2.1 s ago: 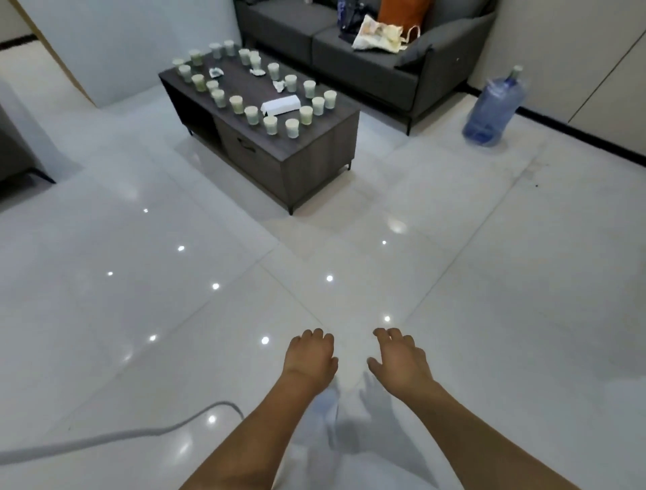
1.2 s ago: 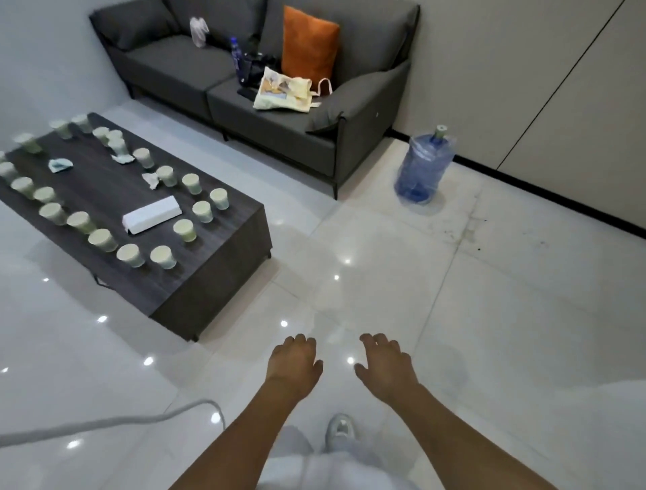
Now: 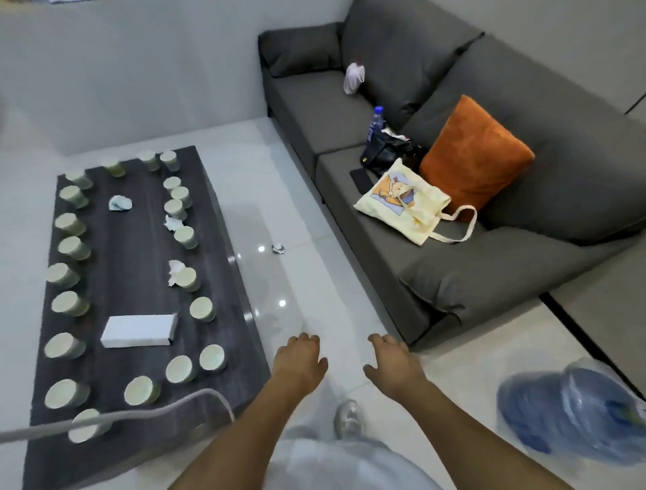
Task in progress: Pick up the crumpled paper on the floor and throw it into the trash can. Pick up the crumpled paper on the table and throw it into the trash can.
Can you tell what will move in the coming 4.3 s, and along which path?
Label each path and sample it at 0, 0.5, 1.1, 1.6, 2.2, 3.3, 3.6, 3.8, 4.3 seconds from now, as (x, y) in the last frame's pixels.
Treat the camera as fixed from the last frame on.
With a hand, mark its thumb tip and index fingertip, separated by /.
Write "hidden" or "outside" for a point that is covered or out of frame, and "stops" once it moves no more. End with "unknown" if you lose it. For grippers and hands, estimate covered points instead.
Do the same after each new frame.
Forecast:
crumpled blue-and-white paper cup: (278, 249) (278, 249) (278, 249) (278, 249) (278, 249) (259, 211) (239, 204) (220, 209) (183, 248)
left hand: (323, 354)/(314, 343) (295, 238)/(285, 237) (262, 171)/(253, 177) (257, 193)/(251, 198) (265, 246)/(261, 246) (263, 208)/(250, 204) (241, 196)/(225, 195) (222, 198)/(200, 202) (184, 235)/(160, 246)
right hand: (366, 361)/(371, 335) (324, 233)/(324, 221) (287, 161)/(283, 157) (270, 188)/(266, 186) (275, 246)/(273, 239) (254, 207)/(255, 206) (236, 194)/(234, 194) (219, 191)/(214, 191) (181, 219)/(171, 221)

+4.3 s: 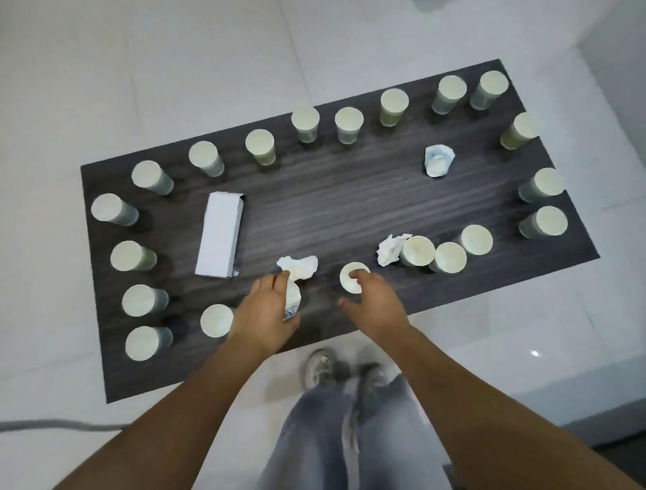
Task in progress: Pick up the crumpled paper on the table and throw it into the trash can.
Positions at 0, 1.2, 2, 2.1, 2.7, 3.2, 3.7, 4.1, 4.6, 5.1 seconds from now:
crumpled blue-and-white paper cup: (292, 300) (237, 274) (75, 397) (13, 452) outside outside outside outside outside outside
crumpled white tissue: (298, 267) (294, 267) (99, 345) (49, 391) outside outside outside outside outside outside
left hand: (300, 309)/(286, 268) (247, 274)/(215, 254) (76, 401)/(27, 387) (14, 462)/outside outside outside outside outside outside outside
right hand: (342, 297)/(350, 272) (307, 271)/(290, 265) (103, 352)/(82, 336) (53, 395)/(33, 379) outside outside outside outside outside outside

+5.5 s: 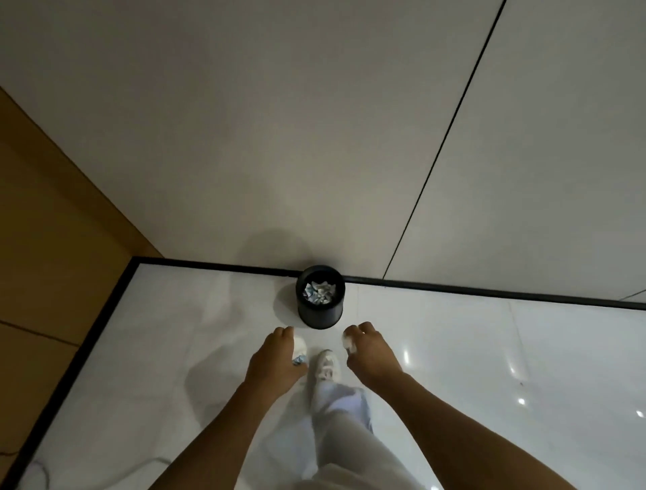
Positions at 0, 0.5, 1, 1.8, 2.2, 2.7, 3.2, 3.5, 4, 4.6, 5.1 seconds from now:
crumpled blue-and-white paper cup: (299, 351) (289, 256) (292, 273) (327, 279) (327, 279) hidden hidden hidden hidden hidden hidden
crumpled white tissue: (348, 343) (324, 255) (313, 273) (329, 282) hidden hidden hidden hidden hidden hidden hidden
left hand: (310, 359)/(293, 325) (295, 258)/(283, 242) (297, 276)/(290, 261) (329, 281)/(327, 271) (337, 273)/(339, 268) (378, 314)/(385, 310) outside outside unknown
right hand: (357, 352)/(346, 336) (330, 261)/(325, 252) (313, 279)/(315, 269) (336, 289)/(342, 277) (347, 287)/(356, 271) (384, 342)/(412, 333) outside outside unknown

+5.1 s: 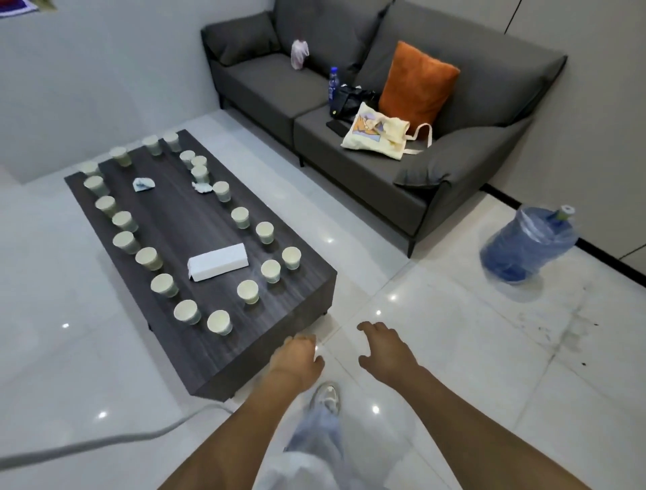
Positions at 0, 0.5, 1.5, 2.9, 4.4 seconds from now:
crumpled blue-and-white paper cup: (143, 184) (143, 184) (143, 184) (143, 184) (160, 177)
left hand: (320, 352)/(311, 341) (308, 234)/(301, 234) (282, 135)/(277, 142) (161, 129)/(159, 139) (164, 167)/(149, 179)
right hand: (362, 355)/(359, 323) (338, 228)/(333, 212) (298, 122)/(286, 119) (160, 114)/(148, 121) (160, 173)/(151, 179)

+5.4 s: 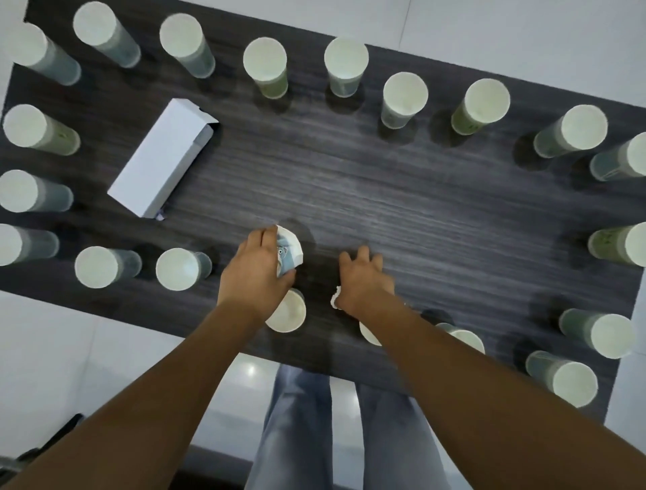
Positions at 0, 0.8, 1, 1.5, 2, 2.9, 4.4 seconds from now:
crumpled blue-and-white paper cup: (288, 250) (264, 223) (257, 225) (229, 247) outside outside outside
crumpled white tissue: (336, 297) (315, 226) (319, 224) (299, 240) outside outside outside
left hand: (293, 266)/(274, 221) (269, 238)/(254, 195) (262, 239)/(246, 195) (236, 267)/(212, 215) outside outside outside
right hand: (342, 299)/(344, 261) (315, 239)/(312, 199) (319, 250)/(305, 209) (320, 249)/(292, 228) outside outside outside

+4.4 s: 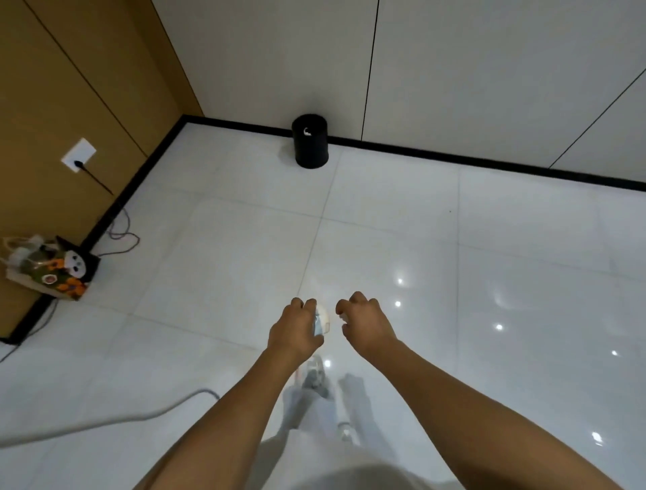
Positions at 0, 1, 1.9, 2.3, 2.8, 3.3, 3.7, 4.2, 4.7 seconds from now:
crumpled blue-and-white paper cup: (321, 320) (306, 91) (292, 68) (293, 102) (307, 103) (310, 74) hidden hidden hidden
crumpled white tissue: (342, 316) (323, 91) (306, 77) (306, 103) (313, 106) (313, 106) hidden hidden hidden
left hand: (323, 333)/(315, 301) (308, 91)/(303, 80) (294, 69)/(291, 64) (294, 104)/(290, 100) (309, 105)/(304, 101) (311, 79)/(313, 79) (321, 48)/(326, 49) (359, 51)/(370, 55) (401, 129)/(417, 136)
right hand: (351, 317)/(339, 306) (326, 83)/(320, 82) (306, 72)/(303, 72) (307, 100)/(305, 98) (317, 110)/(317, 108) (323, 80)/(325, 79) (329, 51)/(339, 51) (359, 64)/(378, 67) (388, 148)/(410, 158)

